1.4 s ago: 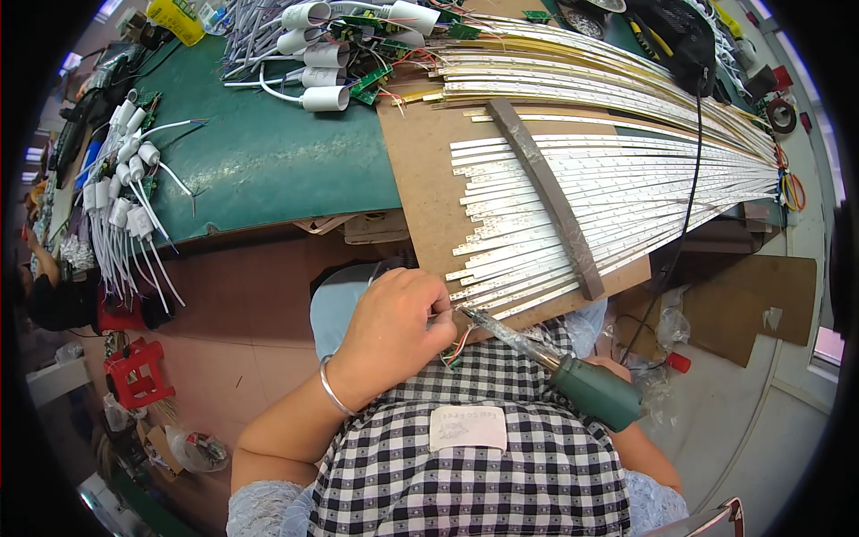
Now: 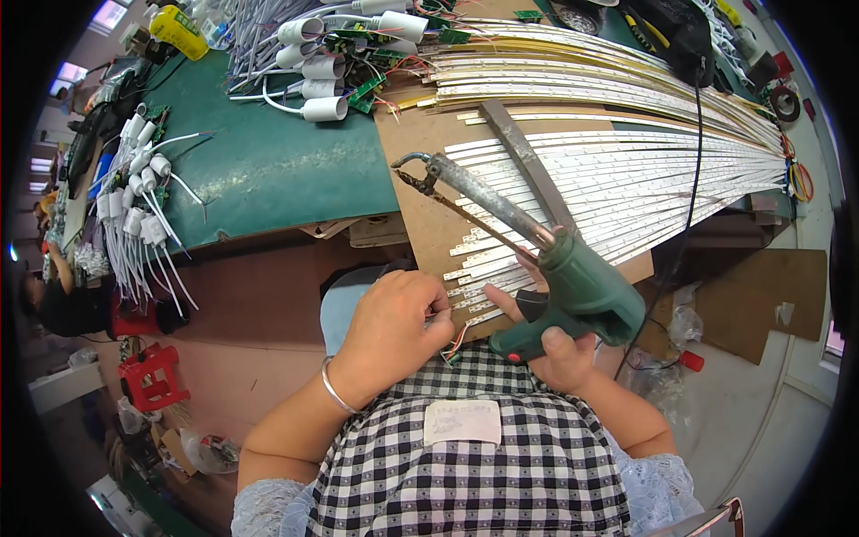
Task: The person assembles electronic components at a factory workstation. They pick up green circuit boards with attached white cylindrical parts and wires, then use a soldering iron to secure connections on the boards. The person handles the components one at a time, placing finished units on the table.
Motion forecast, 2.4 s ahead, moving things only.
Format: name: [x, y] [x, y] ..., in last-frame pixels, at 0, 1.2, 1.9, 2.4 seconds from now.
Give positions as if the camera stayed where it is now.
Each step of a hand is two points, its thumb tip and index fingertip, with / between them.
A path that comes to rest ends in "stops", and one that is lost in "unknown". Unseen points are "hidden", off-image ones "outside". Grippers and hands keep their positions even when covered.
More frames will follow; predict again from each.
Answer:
green soldering gun: [570, 275] [566, 276] [564, 273] [612, 368]
right hand: [545, 327]/[553, 235] [542, 327]/[545, 246] [542, 329]/[543, 249] [593, 377]/[575, 351]

